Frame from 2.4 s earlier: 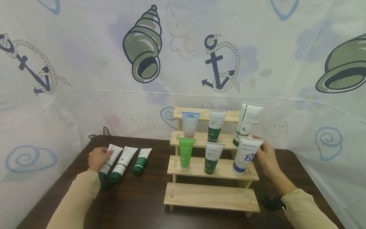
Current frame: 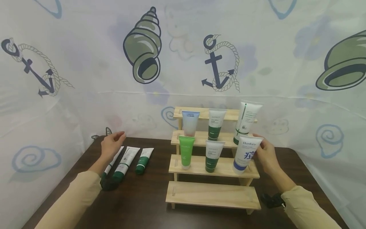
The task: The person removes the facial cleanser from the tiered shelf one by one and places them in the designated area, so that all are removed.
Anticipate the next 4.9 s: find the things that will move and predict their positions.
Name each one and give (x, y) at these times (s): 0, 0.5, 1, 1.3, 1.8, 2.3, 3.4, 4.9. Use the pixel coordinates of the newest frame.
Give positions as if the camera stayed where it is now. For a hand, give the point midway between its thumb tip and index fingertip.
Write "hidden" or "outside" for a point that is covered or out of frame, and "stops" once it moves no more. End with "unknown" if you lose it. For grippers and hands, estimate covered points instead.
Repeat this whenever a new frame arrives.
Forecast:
pale blue and pink cleanser tube: (190, 124) (190, 124) (190, 124) (190, 124) (190, 124) (190, 124) (163, 118) (104, 146)
left hand: (119, 133) (151, 122) (169, 119) (176, 119) (180, 119) (183, 121) (155, 114) (100, 137)

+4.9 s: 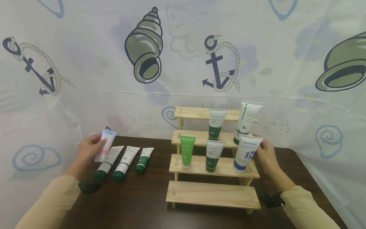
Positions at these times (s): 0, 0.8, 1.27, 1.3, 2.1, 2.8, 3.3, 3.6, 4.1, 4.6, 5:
pale blue and pink cleanser tube: (105, 145) (96, 154) (96, 155) (96, 156) (99, 155) (97, 156) stops
left hand: (100, 136) (92, 146) (93, 148) (93, 148) (93, 150) (91, 152) (90, 152) (89, 153) (88, 147) (122, 122) (165, 111)

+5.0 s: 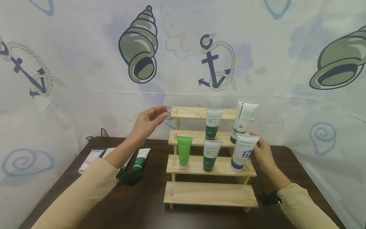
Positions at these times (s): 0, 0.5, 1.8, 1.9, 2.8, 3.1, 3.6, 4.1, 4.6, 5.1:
half white, half dark green cleanser tube: (213, 124) (213, 124) (213, 124) (213, 124) (182, 104) (158, 111) (140, 156) (131, 202) (125, 210) (125, 211)
left hand: (161, 112) (192, 112) (208, 117) (207, 117) (174, 94) (150, 99) (134, 141) (129, 186) (124, 195) (122, 196)

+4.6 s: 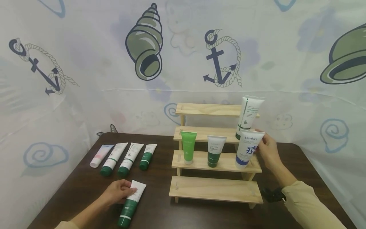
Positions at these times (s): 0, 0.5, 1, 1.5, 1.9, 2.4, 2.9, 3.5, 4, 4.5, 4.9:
large white cleanser tube with green stripes: (248, 117) (248, 117) (248, 117) (248, 117) (248, 117) (248, 117) (248, 117) (248, 118) (247, 119) (242, 112) (227, 102)
left hand: (130, 188) (129, 189) (128, 189) (134, 159) (171, 119) (219, 107) (237, 106) (241, 107) (243, 108) (236, 102) (220, 93)

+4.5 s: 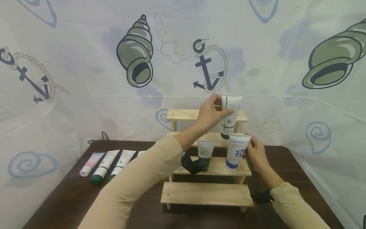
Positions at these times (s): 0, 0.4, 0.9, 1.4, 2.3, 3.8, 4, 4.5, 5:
large white cleanser tube with green stripes: (230, 116) (215, 107) (177, 102) (144, 133) (99, 208) (95, 213) stops
left hand: (224, 107) (208, 98) (168, 93) (138, 120) (100, 190) (99, 195) stops

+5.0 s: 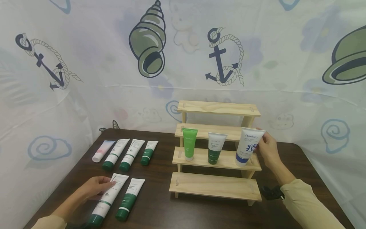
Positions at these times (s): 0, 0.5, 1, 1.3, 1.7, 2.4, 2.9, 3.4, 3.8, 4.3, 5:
lime green cleanser tube: (189, 144) (189, 144) (189, 144) (189, 144) (189, 144) (189, 144) (189, 144) (179, 143) (156, 151) (120, 171) (93, 189)
left hand: (109, 182) (108, 181) (112, 166) (133, 155) (161, 144) (182, 137) (185, 138) (173, 135) (151, 140) (118, 157) (94, 174)

